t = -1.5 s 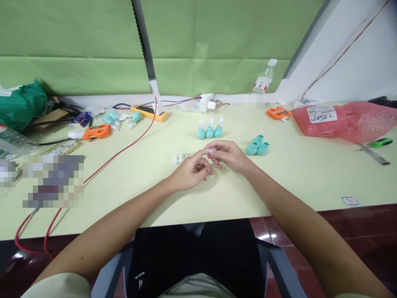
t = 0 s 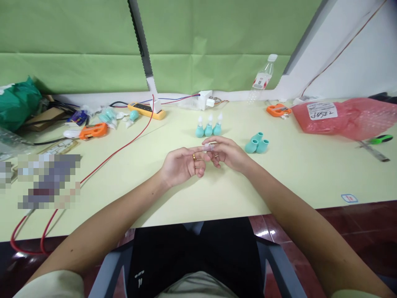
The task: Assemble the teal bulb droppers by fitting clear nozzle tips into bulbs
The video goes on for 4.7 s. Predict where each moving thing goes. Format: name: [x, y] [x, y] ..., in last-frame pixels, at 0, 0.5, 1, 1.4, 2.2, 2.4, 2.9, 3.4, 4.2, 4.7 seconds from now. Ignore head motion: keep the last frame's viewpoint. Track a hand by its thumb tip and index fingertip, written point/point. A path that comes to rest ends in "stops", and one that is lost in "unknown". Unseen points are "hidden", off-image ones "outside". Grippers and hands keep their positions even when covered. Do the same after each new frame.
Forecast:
clear plastic collar cap: [209, 147] [210, 149] [210, 149] [209, 150] [209, 148] [210, 148] [196, 152] [197, 155] [199, 148] [222, 140]
left hand: [194, 153]/[211, 150] [193, 155]/[210, 152] [194, 155]/[209, 153] [194, 156]/[210, 154] [195, 155]/[210, 153] [199, 157]/[212, 152] [203, 157]/[198, 159] [204, 161]/[199, 162] [195, 157]/[199, 152] [182, 151]/[190, 151]
right hand: [211, 148]/[204, 144] [207, 154]/[209, 146] [207, 151]/[209, 146] [208, 151]/[209, 148] [207, 151]/[209, 146] [207, 152]/[208, 145] [220, 146]/[216, 141] [219, 147]/[216, 145] [206, 151]/[206, 148] [216, 141]/[215, 142]

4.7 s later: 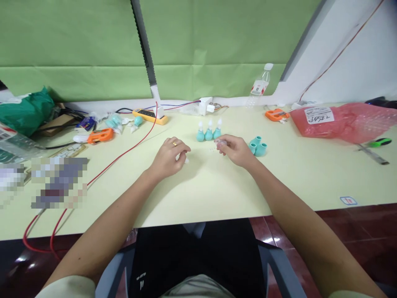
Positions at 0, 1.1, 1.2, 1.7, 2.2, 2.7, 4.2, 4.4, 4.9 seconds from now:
clear plastic collar cap: [222, 143] [221, 147] [222, 147] [221, 149] stops
left hand: [184, 154]/[192, 154] [185, 162]/[191, 160] [185, 161]/[191, 162] [202, 154]/[202, 151] [203, 156]/[203, 152] [203, 157]/[202, 154] stops
right hand: [216, 144]/[216, 145] [217, 148]/[213, 149] [218, 148]/[215, 149] [207, 150]/[207, 150] [204, 155]/[205, 155] [205, 155]/[206, 158] stops

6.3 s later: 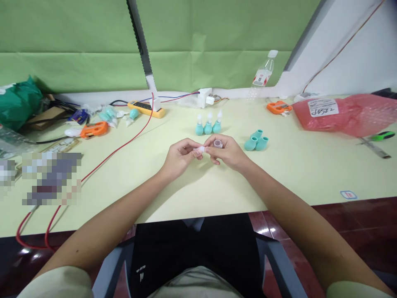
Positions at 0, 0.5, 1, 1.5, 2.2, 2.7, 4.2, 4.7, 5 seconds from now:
clear plastic collar cap: [218, 143] [207, 150] [207, 152] [206, 155] [203, 156] [199, 143] [200, 146] [205, 151] [206, 153]
translucent white nozzle tip: [202, 150] [200, 150] [201, 151] [202, 156] [199, 156] [194, 142] [194, 146] [199, 151] [200, 153]
teal bulb: [250, 144] [250, 144] [250, 144] [250, 144] [250, 144] [248, 145] [212, 148] [214, 151] [214, 154]
left hand: [204, 152]/[201, 150] [202, 152]/[201, 151] [205, 152]/[200, 155] [203, 157]/[203, 160] [205, 159]/[206, 157] [194, 143]/[194, 143] [194, 146]/[192, 151] [197, 153]/[197, 157] [196, 154]/[198, 158]
right hand: [203, 150]/[206, 147] [203, 155]/[205, 152] [204, 155]/[206, 154] [203, 159]/[205, 158] [251, 126]/[250, 127] [249, 142]/[248, 140] [209, 151]/[206, 148] [211, 155]/[208, 154] [209, 157]/[208, 158]

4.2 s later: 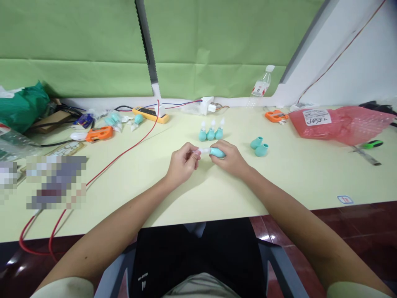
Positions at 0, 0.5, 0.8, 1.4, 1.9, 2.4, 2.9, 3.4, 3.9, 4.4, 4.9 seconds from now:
clear plastic collar cap: [206, 151] [210, 156] [211, 158] [209, 159] [210, 160] [210, 160] [211, 161] [209, 162] [207, 158] [206, 153] [189, 125]
translucent white nozzle tip: [200, 151] [205, 156] [206, 158] [205, 159] hidden hidden hidden [204, 163] [202, 152] [202, 146] [189, 119]
teal bulb: [217, 153] [220, 156] [220, 159] [218, 158] [218, 160] [218, 160] [219, 163] [216, 162] [214, 165] [213, 163] [191, 132]
left hand: [201, 151]/[198, 155] [203, 158]/[203, 162] [202, 159]/[204, 163] [209, 160]/[208, 163] [207, 164]/[212, 163] [202, 164]/[211, 166] [203, 164]/[213, 166] [205, 163]/[207, 163] [208, 153]/[205, 154] [205, 149]/[202, 151] [189, 121]/[189, 123]
right hand: [213, 156]/[210, 153] [215, 160]/[212, 159] [214, 162]/[213, 163] [215, 160]/[211, 161] [216, 163]/[211, 164] [211, 168]/[211, 167] [211, 171]/[211, 171] [206, 171]/[214, 169] [206, 164]/[207, 169] [204, 161]/[204, 164] [210, 151]/[210, 154]

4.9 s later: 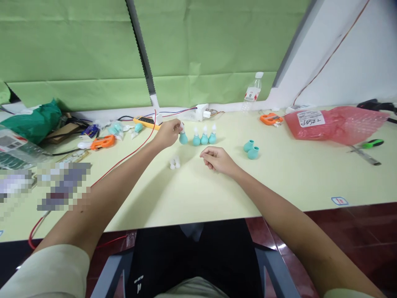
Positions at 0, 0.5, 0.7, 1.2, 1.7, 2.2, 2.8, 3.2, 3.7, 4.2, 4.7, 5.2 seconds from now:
left hand: [182, 127]/[183, 129] [185, 132]/[187, 133] [187, 132]/[189, 133] [188, 133]/[190, 130] [179, 138]/[180, 132] [175, 164]/[178, 160] [176, 164]/[179, 160] [180, 166]/[182, 163] [181, 166]/[182, 164] [190, 167]/[194, 164] [194, 167]/[197, 163] [193, 166]/[196, 163]
right hand: [201, 155]/[202, 158] [203, 156]/[203, 159] [203, 157]/[203, 159] [203, 158]/[202, 160] [204, 158]/[202, 161] [207, 154]/[206, 157] [211, 151]/[210, 153] [211, 152]/[210, 154] [213, 155]/[211, 156] [210, 156]/[208, 156] [211, 156]/[211, 156] [210, 155]/[211, 157]

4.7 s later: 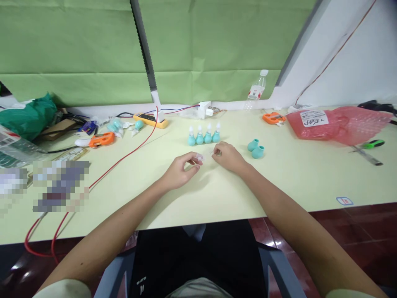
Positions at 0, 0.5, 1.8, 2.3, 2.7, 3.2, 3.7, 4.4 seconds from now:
clear plastic collar cap: [199, 157] [199, 157] [203, 153] [206, 155] [206, 157] [207, 158] stops
left hand: [199, 166]/[202, 162] [198, 166]/[201, 162] [203, 176]/[208, 151] [201, 176]/[211, 156] [203, 178]/[212, 160] [207, 174]/[211, 161] [207, 177]/[212, 161] [210, 179]/[214, 168]
right hand: [214, 155]/[215, 155] [214, 154]/[215, 156] [204, 157]/[205, 157] [205, 161]/[200, 150] [205, 160]/[202, 160] [205, 163]/[198, 159] [203, 162]/[199, 160] [201, 163]/[203, 169]

